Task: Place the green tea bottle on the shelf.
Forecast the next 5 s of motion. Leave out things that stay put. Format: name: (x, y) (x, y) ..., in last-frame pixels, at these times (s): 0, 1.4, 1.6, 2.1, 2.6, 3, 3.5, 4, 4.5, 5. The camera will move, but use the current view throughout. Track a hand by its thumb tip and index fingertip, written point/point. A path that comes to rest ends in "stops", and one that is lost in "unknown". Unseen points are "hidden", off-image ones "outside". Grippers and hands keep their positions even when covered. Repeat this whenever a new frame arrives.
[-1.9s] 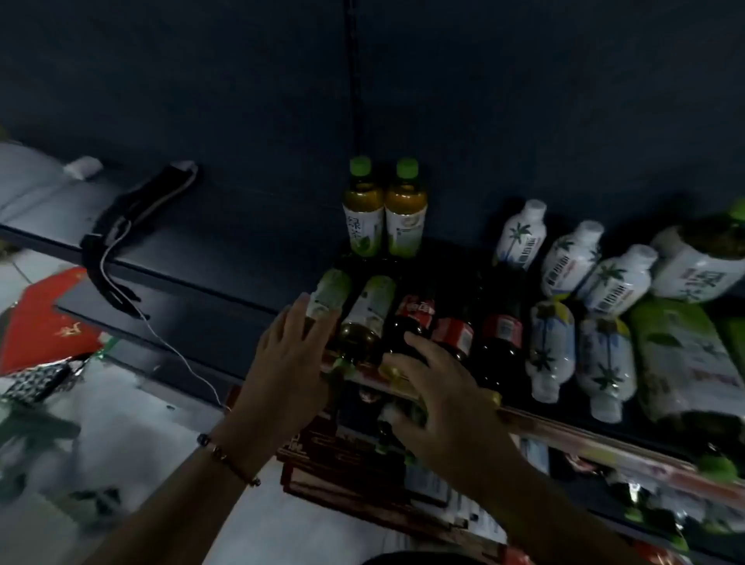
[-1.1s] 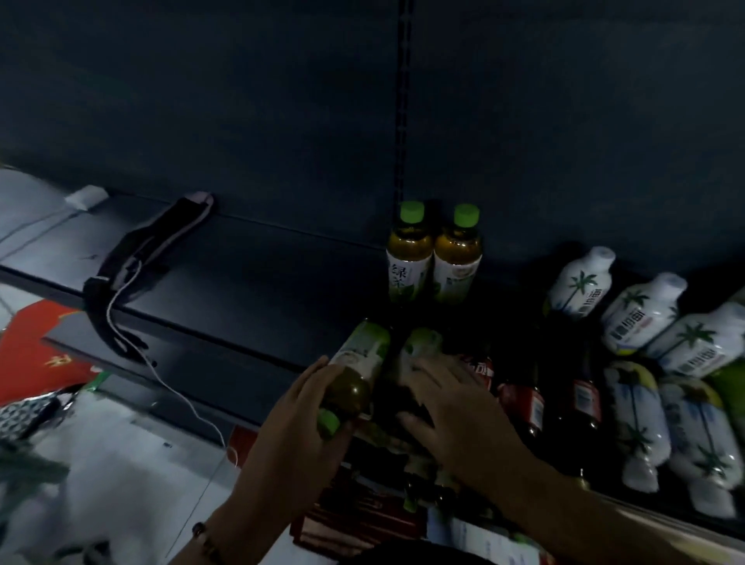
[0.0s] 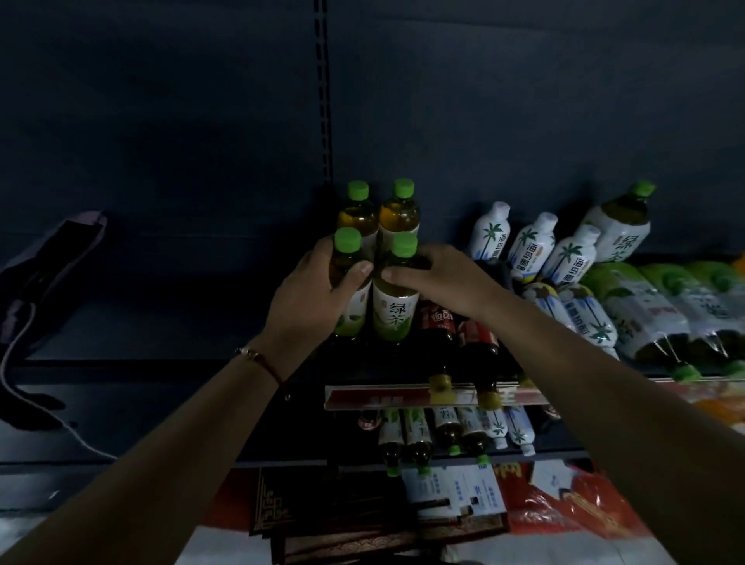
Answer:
yellow-capped cola bottle: (438, 332) (447, 324) (464, 303) (466, 269) (452, 281) stops
yellow-capped cola bottle: (478, 344) (516, 266) (504, 263) stops
yellow-capped cola bottle: (521, 375) (521, 375) (521, 375) (521, 375) (521, 375) (521, 375) (590, 312) (578, 267) (561, 267) (561, 267)
white coconut juice bottle: (547, 305) (547, 305) (547, 305) (547, 305) (547, 305) (547, 305) (577, 330) (572, 326) (570, 318) (570, 318)
large green tea bottle: (638, 315) (638, 315) (638, 315) (638, 315) (638, 315) (638, 315) (638, 315) (638, 315) (638, 315) (677, 303)
left hand: (365, 262)/(349, 240) (460, 348)/(451, 306) (489, 292)/(469, 256) (488, 247)/(464, 192) (549, 352)/(556, 303) (530, 372)/(538, 318) (605, 329)/(577, 295) (592, 227)/(567, 200) (678, 367)/(693, 322) (615, 365)/(617, 312)
right hand: (386, 273)/(384, 264) (526, 239)/(526, 254) (511, 225)/(503, 238) (505, 244)/(492, 232) (541, 363)/(548, 302) (557, 381)/(542, 322) (585, 307)/(569, 280) (586, 310)/(577, 270) (671, 345)/(672, 294) (690, 354)/(706, 286)

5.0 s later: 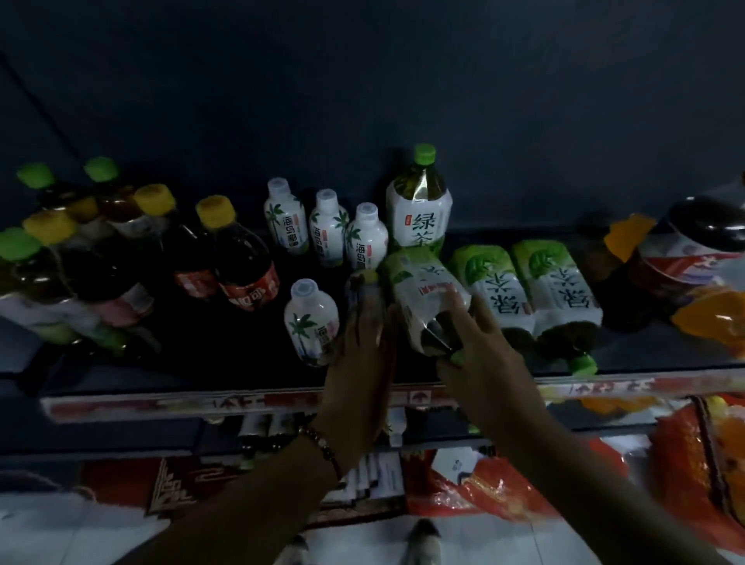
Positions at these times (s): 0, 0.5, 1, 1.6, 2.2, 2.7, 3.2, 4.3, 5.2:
white coconut juice bottle: (364, 297) (384, 328) (383, 313) (367, 310) stops
large green tea bottle: (427, 301) (426, 275) (423, 271) (412, 264) stops
large green tea bottle: (497, 294) (497, 294) (497, 294) (497, 294) (551, 308) (527, 267) (545, 269) stops
large green tea bottle: (559, 297) (559, 297) (559, 297) (559, 297) (627, 311) (588, 294) (593, 290) (582, 280) (582, 280)
orange soda bottle: (634, 238) (634, 238) (634, 238) (634, 238) (634, 238) (634, 238) (634, 238) (661, 274) (643, 254)
left hand: (374, 371)/(386, 309) (384, 346)/(385, 308) (383, 303)/(369, 264) (530, 396)/(534, 315) (599, 328)/(572, 272) (553, 223)/(511, 225) (595, 243)/(577, 180) outside outside
right hand: (439, 362)/(452, 280) (425, 233)/(422, 217) (437, 246)/(433, 219) (556, 367)/(581, 303) (683, 337)/(664, 287) (620, 246)/(597, 223) (640, 272)/(629, 216) outside outside

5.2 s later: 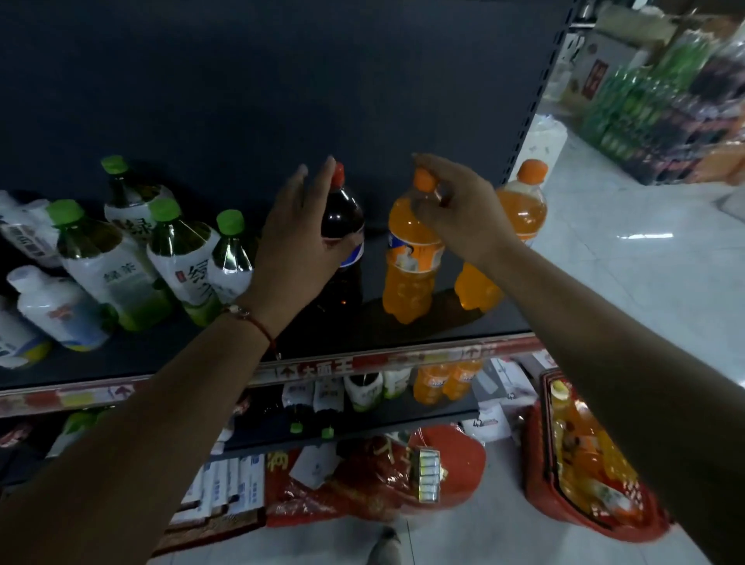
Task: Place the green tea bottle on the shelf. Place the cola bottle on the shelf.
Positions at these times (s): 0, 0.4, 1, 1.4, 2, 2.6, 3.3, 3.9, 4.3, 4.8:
orange soda bottle: (413, 248) (428, 229) (428, 229) hidden hidden hidden hidden hidden hidden hidden
large green tea bottle: (328, 403) (328, 403) (328, 403) (328, 403) (328, 403) (326, 391) (326, 399) (334, 386) stops
yellow-capped cola bottle: hidden hidden (268, 376) (268, 376) (268, 376) (268, 376) (268, 376) (268, 403) (272, 418) (272, 407)
left hand: (357, 237)/(327, 159) (336, 451)/(349, 435) (380, 389)/(359, 360) (373, 392)/(364, 367) (336, 424)/(322, 391) (295, 413)/(290, 388) (260, 426)/(256, 403) (230, 440)/(217, 416) (214, 434)/(206, 422) (215, 417)/(207, 401)
right hand: (419, 205)/(417, 153) (415, 410)/(407, 382) (385, 379)/(390, 356) (393, 364)/(392, 356) (345, 422)/(339, 395) (320, 403)/(313, 387) (288, 401)/(283, 386) (257, 435)/(271, 418) (264, 436)/(273, 417) (254, 429)/(272, 407)

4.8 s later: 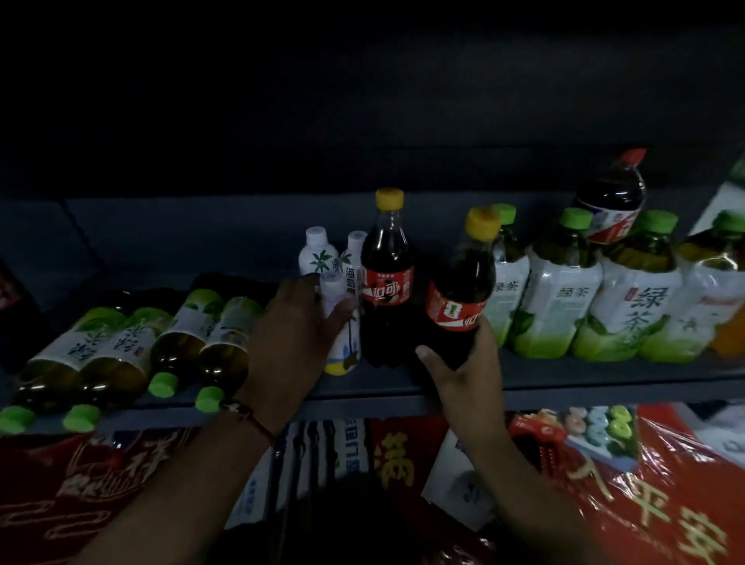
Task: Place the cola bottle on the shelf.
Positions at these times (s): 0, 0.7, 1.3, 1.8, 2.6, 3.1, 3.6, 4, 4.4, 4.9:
yellow-capped cola bottle: (459, 297) (453, 275) stops
white coconut juice bottle: (296, 337) (296, 337) (296, 337) (280, 337) (294, 338) stops
small green tea bottle: (228, 350) (228, 350) (228, 350) (167, 314) (19, 325) stops
small green tea bottle: (186, 338) (186, 338) (186, 338) (186, 338) (186, 338) (186, 338) (140, 334) (138, 301) (147, 302) (119, 248)
small green tea bottle: (120, 365) (120, 365) (120, 365) (120, 365) (120, 365) (120, 365) (47, 379) (34, 338) (110, 311) (70, 310)
left hand: (353, 301)/(327, 290) (244, 415)/(241, 345) (233, 392)/(229, 341) (190, 303)/(184, 271) (160, 361)/(140, 297) (101, 419)/(116, 352) (56, 420)/(8, 372) (3, 306)/outside (101, 238)/(74, 205) (56, 460)/(23, 383)
right hand: (419, 343)/(452, 304) (409, 338)/(437, 313) (307, 404)/(286, 368) (266, 318)/(251, 300) (190, 366)/(183, 316) (174, 404)/(161, 366) (102, 366)/(124, 323) (99, 243)/(141, 241) (119, 233)/(141, 213) (41, 278)/(45, 216)

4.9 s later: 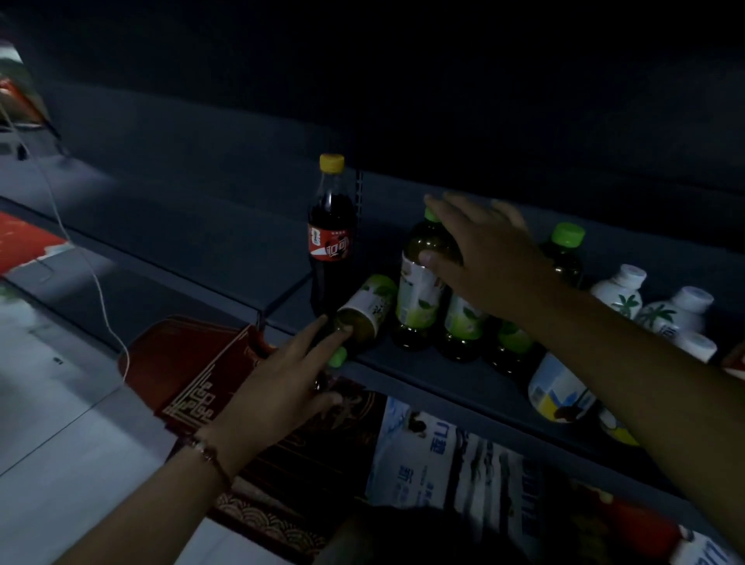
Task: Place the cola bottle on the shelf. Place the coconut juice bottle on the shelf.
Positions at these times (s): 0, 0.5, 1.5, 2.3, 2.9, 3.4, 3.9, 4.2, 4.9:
small green tea bottle: (421, 283) (423, 284) (464, 378) hidden hidden outside outside outside outside
small green tea bottle: (362, 315) (369, 281) (356, 328) hidden hidden outside outside outside outside
left hand: (343, 399)/(347, 326) (358, 281)/(359, 243) (349, 261)/(350, 272) unknown
right hand: (422, 250)/(428, 193) (428, 246)/(430, 191) (492, 256)/(463, 271) unknown

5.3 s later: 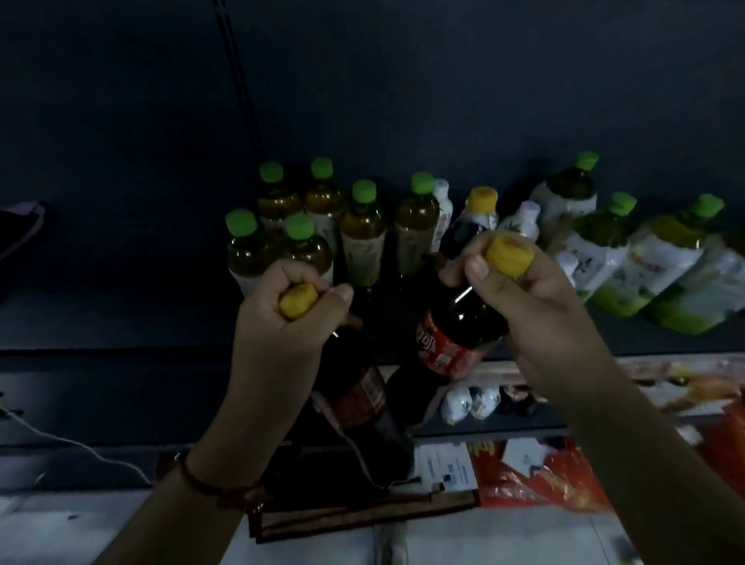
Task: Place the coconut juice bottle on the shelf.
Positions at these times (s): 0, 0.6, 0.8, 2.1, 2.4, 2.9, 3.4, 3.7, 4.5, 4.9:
yellow-capped cola bottle: (353, 394) (321, 541) (342, 519) (356, 425) (348, 390) (348, 390) (348, 390) (348, 390) (348, 390) hidden
yellow-capped cola bottle: (452, 338) (437, 520) (432, 500) (388, 408) (387, 394) (387, 394) (387, 394) (387, 394) (387, 394) hidden
small green tea bottle: (436, 382) (436, 382) (436, 382) (436, 382) (436, 382) (446, 388) (489, 479) outside (452, 299) (423, 278)
small green tea bottle: (411, 388) (411, 388) (411, 388) (411, 388) (411, 388) (425, 419) (441, 523) outside (392, 284) (376, 255)
left hand: (345, 290)/(328, 301) (312, 482)/(303, 492) (335, 472)/(328, 484) (364, 385)/(365, 365) (430, 386)/(421, 350) (433, 409)/(432, 391) (455, 491)/(432, 445) (508, 531)/(455, 465) (402, 247)/(392, 226) (396, 243)/(387, 209)
right hand: (465, 262)/(462, 267) (458, 477)/(460, 484) (440, 466)/(443, 465) (379, 382)/(381, 360) (437, 363)/(450, 341) (446, 370)/(448, 364) (516, 432)/(504, 426) (663, 494)/(619, 475) (431, 260)/(438, 252) (414, 255)/(429, 220)

